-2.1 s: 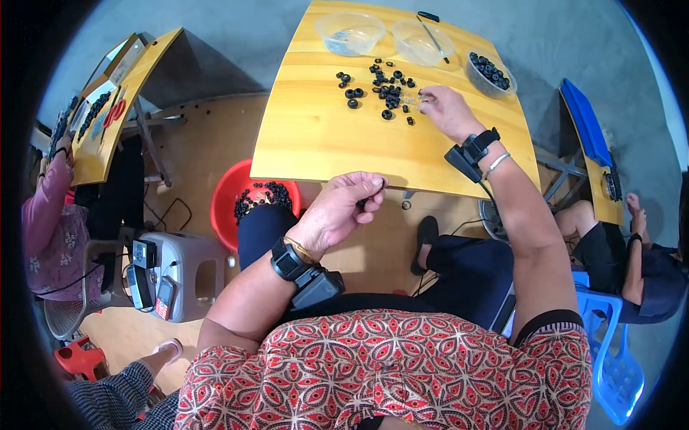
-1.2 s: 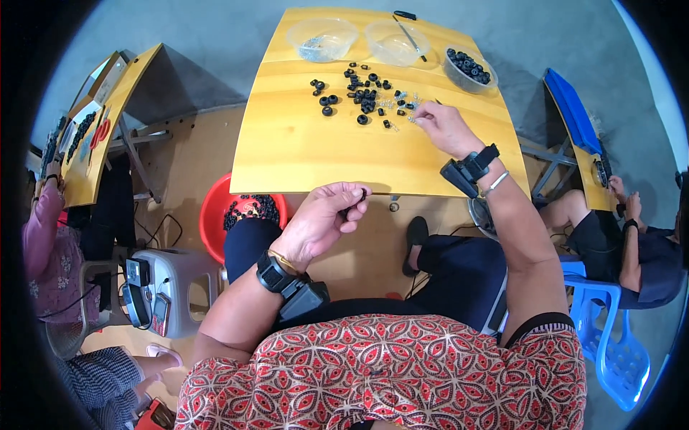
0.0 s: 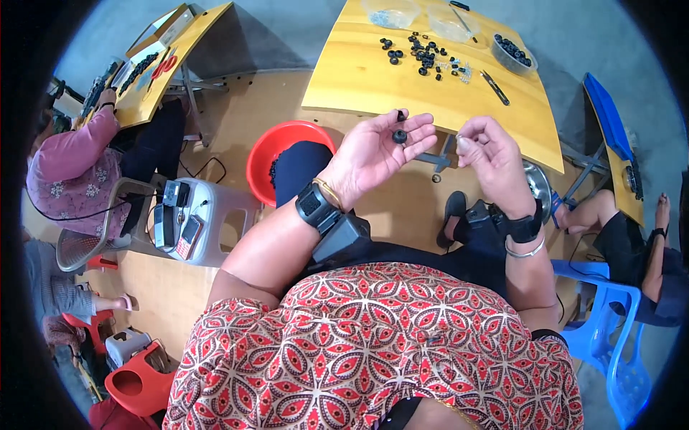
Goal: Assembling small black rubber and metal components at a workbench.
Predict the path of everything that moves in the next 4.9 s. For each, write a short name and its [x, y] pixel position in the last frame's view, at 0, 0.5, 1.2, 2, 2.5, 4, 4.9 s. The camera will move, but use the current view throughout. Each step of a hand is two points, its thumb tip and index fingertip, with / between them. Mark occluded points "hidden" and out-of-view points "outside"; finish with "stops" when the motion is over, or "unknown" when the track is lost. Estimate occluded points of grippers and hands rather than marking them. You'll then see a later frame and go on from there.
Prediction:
round black cord-lock housing: [399, 137] [412, 153] [413, 148] [419, 146] [415, 142] [404, 154] [407, 160]
small black cord-lock plunger: [402, 115] [412, 129] [411, 125] [421, 117] [414, 117] [418, 113] [431, 127]
small metal spring: [460, 138] [437, 157] [423, 157] [424, 156] [424, 155] [410, 155] [446, 133]
left hand: [391, 113]/[409, 117] [400, 126]/[421, 130] [401, 120]/[423, 124] [408, 113]/[431, 117] [401, 116]/[422, 118] [407, 110]/[429, 111] [419, 124]/[438, 127]
right hand: [461, 142]/[459, 139] [439, 157]/[431, 148] [431, 163]/[427, 151] [431, 160]/[427, 152] [432, 157]/[427, 143] [420, 156]/[415, 148] [454, 137]/[452, 117]

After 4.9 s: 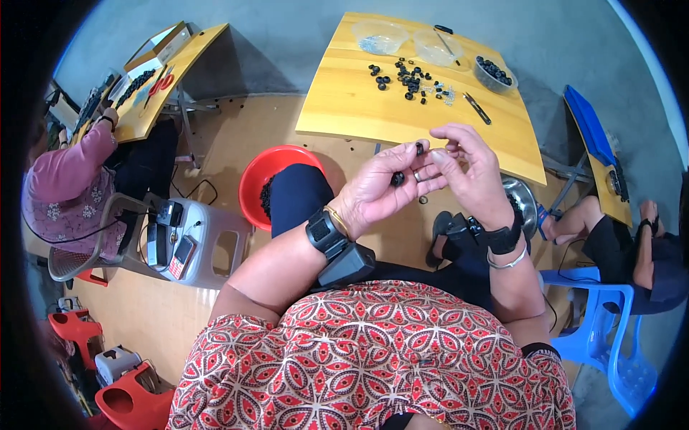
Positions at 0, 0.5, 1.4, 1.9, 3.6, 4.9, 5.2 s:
round black cord-lock housing: [397, 178] [398, 184] [385, 170] [406, 163] [423, 168] stops
small black cord-lock plunger: [419, 147] [425, 157] hidden hidden [442, 165] [440, 174] [435, 176]
small metal spring: [433, 152] [420, 159] [398, 171] [404, 168] hidden hidden hidden
left hand: [408, 145]/[425, 146] [408, 146]/[435, 155] [364, 117]/[414, 121] [380, 124]/[427, 132] [413, 163]/[431, 165] [409, 163]/[423, 165] [408, 165]/[420, 169]
right hand: [440, 155]/[438, 137] [427, 164]/[425, 151] [404, 176]/[401, 165] [406, 174]/[413, 162] [445, 174]/[445, 160] [437, 183]/[444, 171] [434, 183]/[440, 175]

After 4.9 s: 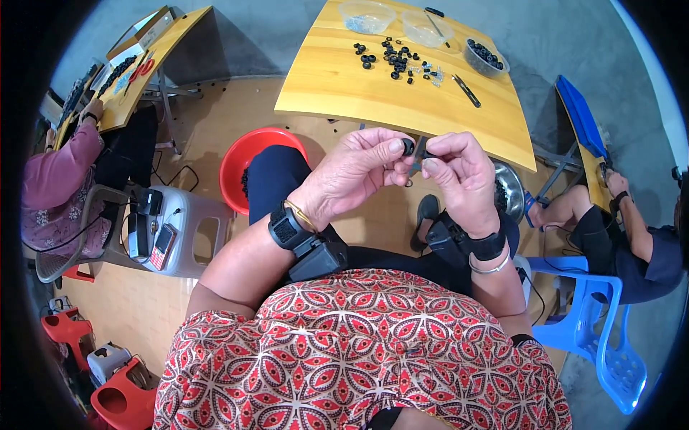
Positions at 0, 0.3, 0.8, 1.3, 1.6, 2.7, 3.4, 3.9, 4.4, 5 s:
round black cord-lock housing: [407, 146] [406, 148] [407, 152] [404, 149] [405, 150] [402, 152] [404, 155] [399, 157] [400, 155] [402, 161]
small black cord-lock plunger: [427, 155] [422, 157] [416, 157] [417, 155] [415, 156] [407, 157] [409, 159] [401, 162] [402, 157] [404, 162]
left hand: [394, 142]/[409, 145] [393, 144]/[406, 149] [393, 146]/[407, 149] [389, 143]/[402, 150] [391, 145]/[404, 149] [392, 149]/[403, 151] [395, 153]/[406, 152] [392, 152]/[398, 159] [387, 146]/[402, 156] [395, 154]/[405, 160]
right hand: [425, 164]/[432, 152] [421, 164]/[428, 156] [416, 164]/[423, 160] [416, 164]/[426, 158] [414, 164]/[422, 161] [408, 165]/[408, 160] [412, 162]/[415, 160] [417, 179]/[408, 174] [410, 166]/[416, 167] [410, 171]/[416, 170]

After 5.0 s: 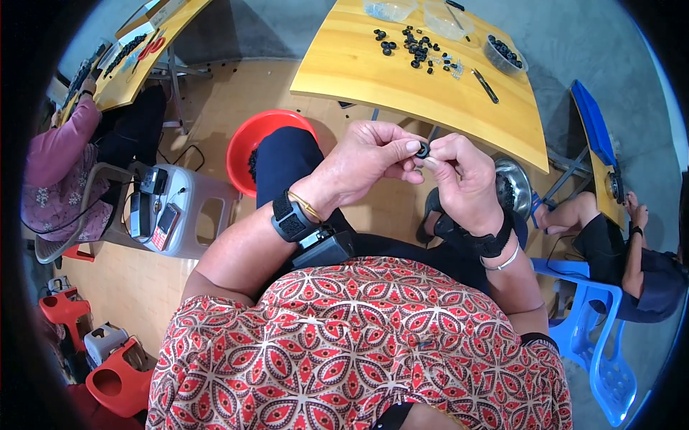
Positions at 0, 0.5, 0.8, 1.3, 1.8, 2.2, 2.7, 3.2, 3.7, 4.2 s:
round black cord-lock housing: [422, 150] [423, 156] [423, 157] [426, 162] [415, 161] [427, 161] [436, 152] [434, 152] [441, 163] [452, 144]
small black cord-lock plunger: [424, 152] [425, 158] [425, 162] [426, 169] hidden hidden hidden hidden hidden hidden
left hand: [416, 143]/[425, 149] [419, 152]/[429, 156] [416, 153]/[427, 158] [418, 155]/[429, 168] [423, 163]/[430, 170] [425, 155]/[434, 169] [422, 140]/[428, 159] [422, 147]/[425, 163] [472, 208]/[466, 156] [479, 183]/[479, 135]
right hand: [430, 161]/[437, 161] [425, 165]/[436, 169] [421, 169]/[433, 170] [419, 175]/[424, 148] [409, 182]/[413, 147] [406, 181]/[418, 146] [414, 173]/[425, 142] [413, 166]/[424, 143] [405, 180]/[427, 156] unknown

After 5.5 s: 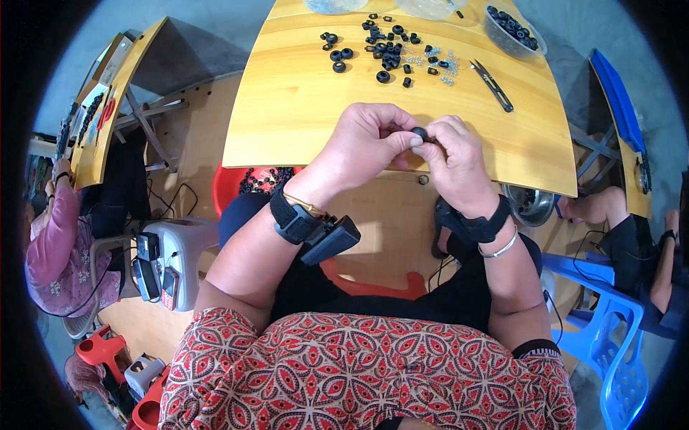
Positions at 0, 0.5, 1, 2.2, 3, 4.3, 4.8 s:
round black cord-lock housing: [419, 134] [418, 138] [421, 136] [428, 126] [411, 156] [320, 134] [297, 114]
left hand: [418, 140]/[422, 135] [409, 146]/[416, 136] [409, 143]/[418, 135] [423, 139]/[426, 135] [389, 152]/[411, 158] [303, 134]/[329, 131] [290, 111]/[295, 114]
right hand: [418, 148]/[427, 145] [425, 151]/[428, 149] [433, 145]/[431, 147] [431, 125]/[429, 135] [439, 163]/[427, 165] [488, 196]/[483, 202] [455, 184]/[455, 191]

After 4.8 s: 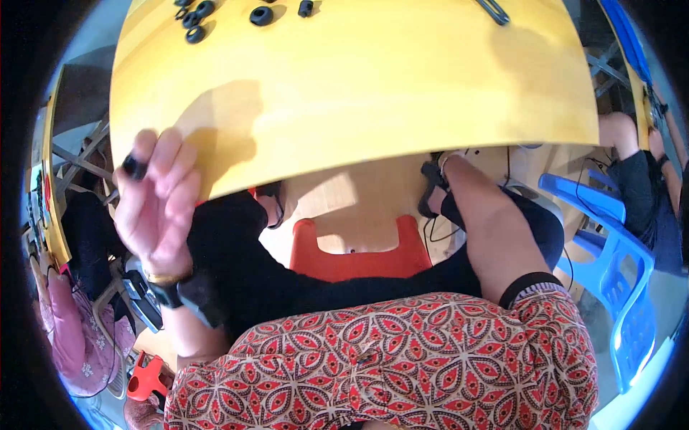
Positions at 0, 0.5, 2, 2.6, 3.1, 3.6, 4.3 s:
round black cord-lock housing: [134, 167] [132, 179] [139, 200] [142, 221] [154, 221] [157, 200] [161, 123]
left hand: [118, 180]/[136, 163] [125, 175]/[142, 176] [126, 210]/[144, 170] [140, 181]/[146, 219] [150, 219]/[138, 209] [138, 224]/[156, 182] [121, 135]/[184, 68]
right hand: [429, 107]/[430, 114] [400, 92]/[402, 99] [449, 170]/[449, 173] [402, 209]/[400, 211] [401, 204]/[401, 205] [356, 186]/[361, 186] [301, 135]/[328, 123]

